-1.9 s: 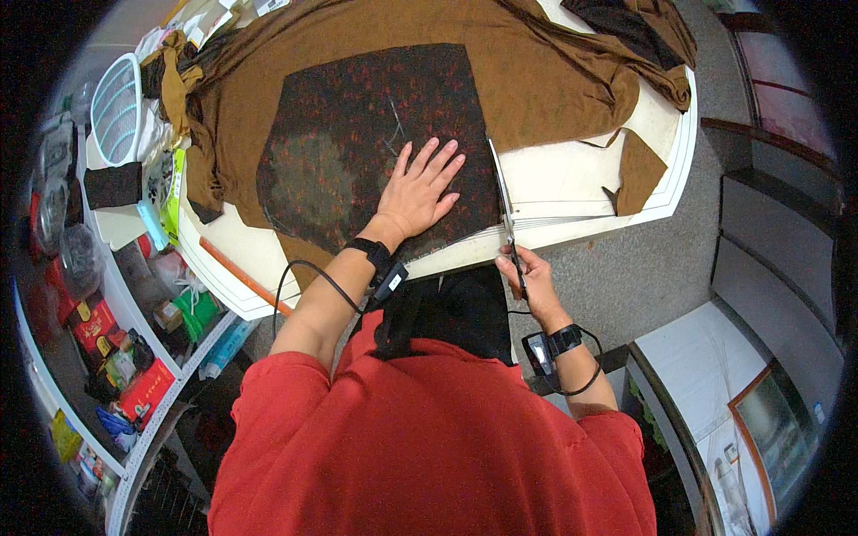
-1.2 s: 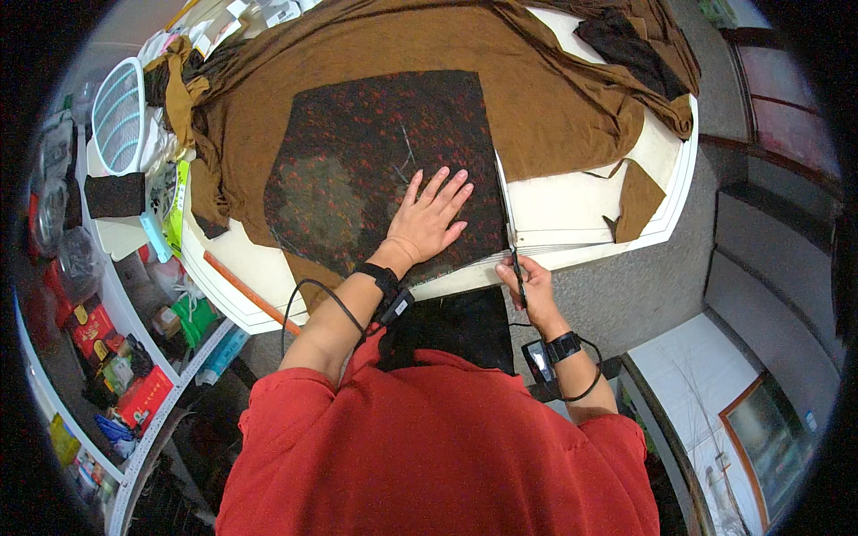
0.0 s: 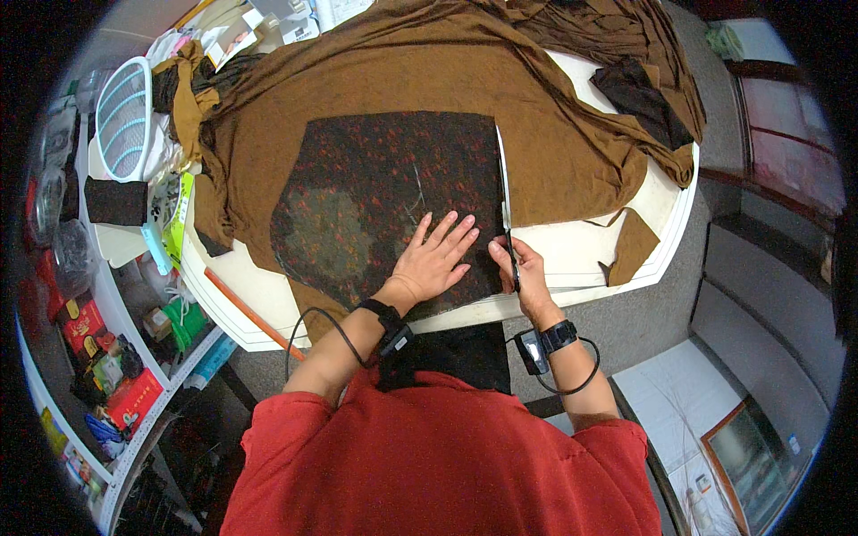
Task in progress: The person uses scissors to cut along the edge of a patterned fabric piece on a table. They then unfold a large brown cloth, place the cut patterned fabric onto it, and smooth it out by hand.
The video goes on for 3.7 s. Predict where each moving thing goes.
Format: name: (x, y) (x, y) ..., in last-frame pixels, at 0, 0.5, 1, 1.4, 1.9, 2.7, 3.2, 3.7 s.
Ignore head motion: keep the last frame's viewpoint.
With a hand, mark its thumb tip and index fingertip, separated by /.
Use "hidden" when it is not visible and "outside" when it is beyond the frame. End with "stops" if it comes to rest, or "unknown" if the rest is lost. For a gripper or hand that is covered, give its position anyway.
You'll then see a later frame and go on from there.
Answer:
large black-handled tailor scissors: (507, 218) (509, 207) (541, 185) (566, 142) (556, 137) (521, 123) (494, 116) (466, 112)
left hand: (466, 269)/(477, 233) (469, 270)/(478, 234) (464, 257)/(466, 220) (359, 172)/(355, 143) (361, 175)/(356, 145) (367, 175)/(361, 144) (371, 175)/(361, 143) (375, 172)/(362, 140)
right hand: (494, 248)/(495, 249) (495, 234)/(496, 238) (553, 214)/(550, 217) (589, 166)/(583, 160) (580, 163)/(574, 152) (551, 145)/(550, 138) (522, 139)/(526, 131) (494, 134)/(495, 125)

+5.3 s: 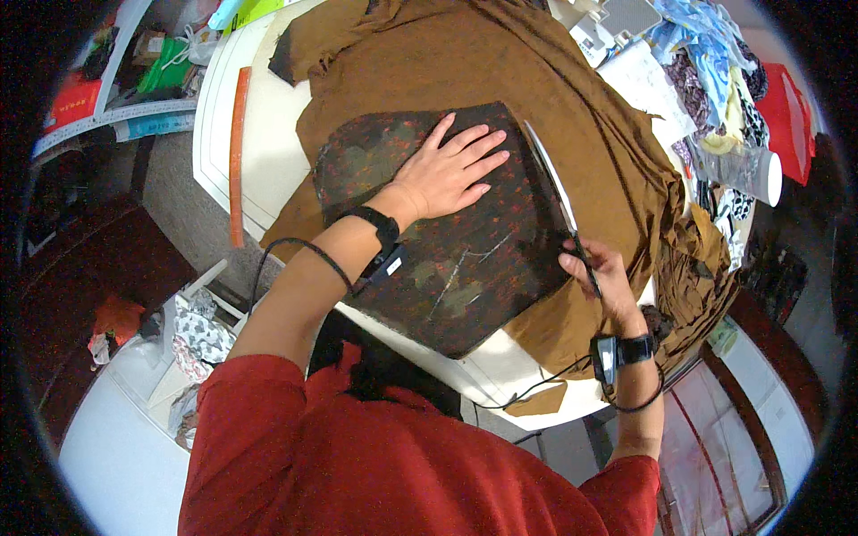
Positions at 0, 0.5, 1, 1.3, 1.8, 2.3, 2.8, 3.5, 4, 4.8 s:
large black-handled tailor scissors: (568, 218) (438, 361) (361, 362) (347, 344) (331, 329) (329, 321) (334, 319) (342, 308) (359, 299) (366, 284)
large brown cloth: (570, 107) (570, 107) (570, 107) (570, 107) (606, 193) (611, 200) (612, 193) (611, 170) (609, 158) (574, 118)
left hand: (489, 184)/(510, 152) (485, 174)/(505, 132) (309, 262)/(321, 261) (320, 275)/(330, 278) (329, 268)/(330, 272) (331, 269)/(331, 271) (332, 270)/(332, 273) (329, 273)/(329, 276) stops
right hand: (566, 266)/(568, 258) (420, 405)/(427, 389) (348, 391)/(353, 381) (329, 369)/(334, 358) (312, 355)/(317, 343) (305, 344)/(314, 333) (311, 345)/(318, 336) (320, 335)/(327, 325) (341, 334)/(352, 324) (351, 316)/(360, 312)

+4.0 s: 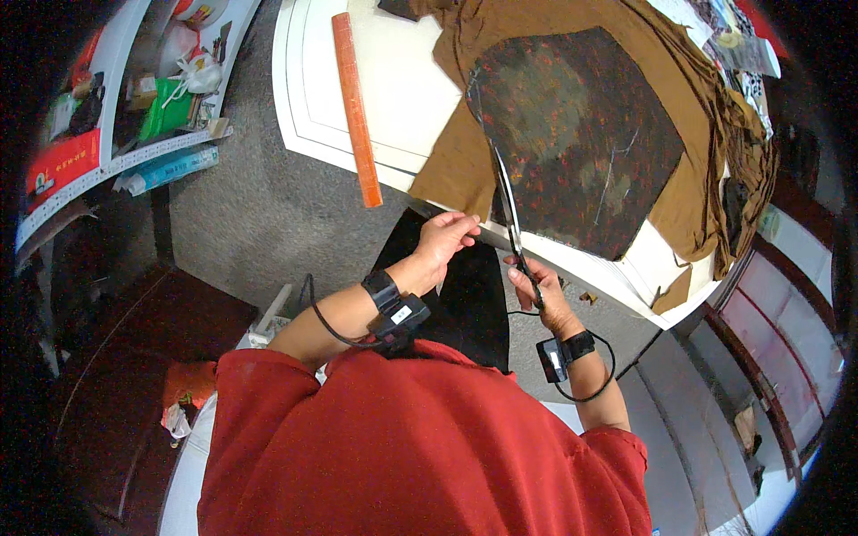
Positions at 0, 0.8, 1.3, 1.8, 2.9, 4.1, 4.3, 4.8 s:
large black-handled tailor scissors: (513, 234) (522, 214) (514, 196) (502, 186) (478, 192) (439, 179) (441, 181) (438, 163)
large brown cloth: (670, 67) (630, 35) (618, 21) (611, 14) (646, 21) (638, 37) (641, 44) (634, 32)
left hand: (477, 217)/(475, 223) (476, 222)/(476, 227) (473, 223)/(474, 227) (464, 223)/(465, 226) (355, 171)/(362, 167) (446, 98)/(450, 92) stops
right hand: (509, 274)/(508, 265) (519, 249)/(519, 247) (511, 230)/(510, 232) (499, 219)/(489, 224) (477, 229)/(474, 230) (413, 204)/(417, 202) (413, 204)/(416, 203) (409, 187)/(410, 190)

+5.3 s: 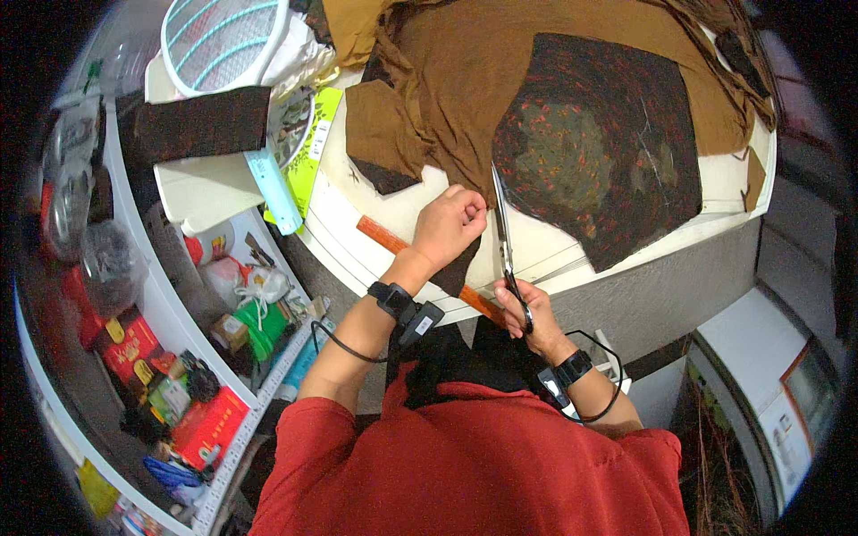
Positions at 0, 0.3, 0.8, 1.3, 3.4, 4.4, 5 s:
large black-handled tailor scissors: (507, 255) (491, 242) (478, 222) (476, 205) (518, 125) (534, 114) (583, 228)
large brown cloth: (550, 16) (525, 25) (511, 25) (514, 16) (543, 9) outside outside
left hand: (481, 213)/(479, 208) (471, 214)/(470, 207) (450, 208)/(449, 201) (442, 203)/(439, 199) (421, 204)/(416, 200) (304, 81)/(309, 84) (385, 138)/(374, 119)
right hand: (498, 290)/(494, 289) (475, 276)/(470, 274) (457, 253)/(454, 256) (449, 233)/(446, 238) (501, 145)/(494, 165) (518, 146)/(520, 162) (580, 273)/(575, 265)

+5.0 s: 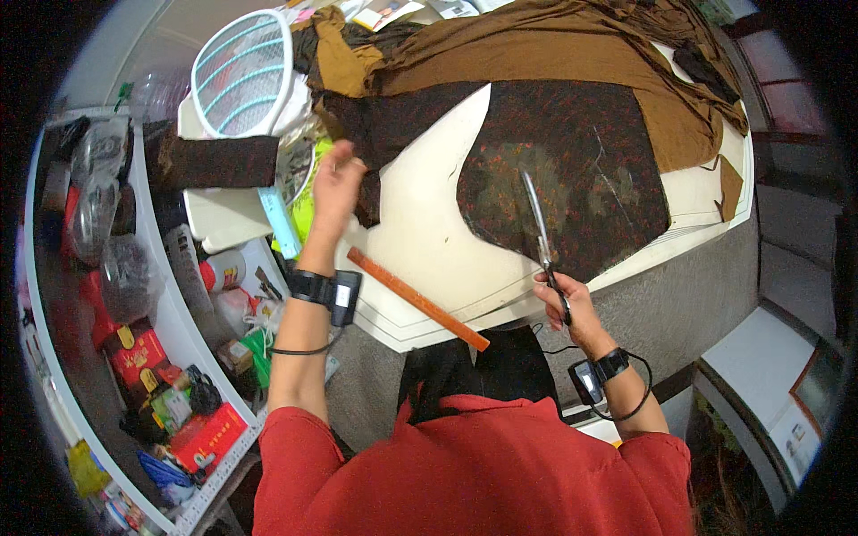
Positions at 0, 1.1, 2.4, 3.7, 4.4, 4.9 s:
large black-handled tailor scissors: (544, 251) (612, 218) (575, 209) (559, 185) (577, 164) (595, 181)
left hand: (372, 173)/(365, 156) (475, 231)/(469, 235) (476, 232)/(467, 229) (483, 214)/(477, 209) (506, 202)/(501, 200) (464, 220)/(455, 215)
right hand: (541, 290)/(539, 285) (638, 252)/(632, 236) (612, 235)/(600, 217) (596, 209)/(582, 176) (615, 175)/(599, 149) (621, 219)/(614, 195)

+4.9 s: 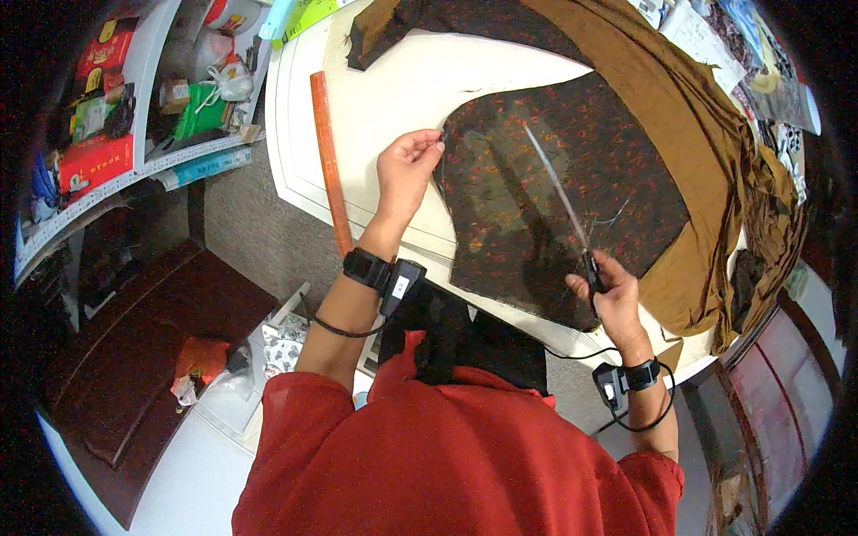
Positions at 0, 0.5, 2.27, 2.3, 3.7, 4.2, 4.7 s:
large black-handled tailor scissors: (581, 239) (461, 291) (520, 296) (539, 301) (658, 322) stops
dark red-speckled fabric piece: (560, 201) (564, 201) (564, 201) (564, 201) (562, 181) (556, 185) (527, 218)
left hand: (440, 143)/(438, 133) (430, 151)/(438, 155) (408, 165)/(412, 162) (415, 177)/(420, 174) (483, 261)/(493, 257) (462, 274)/(479, 272) (427, 297)/(439, 294)
right hand: (566, 287)/(581, 263) (456, 333)/(462, 322) (495, 321)/(508, 311) (512, 323)/(523, 314) (565, 324)/(584, 310) (578, 323)/(585, 316) (547, 350)/(554, 346)

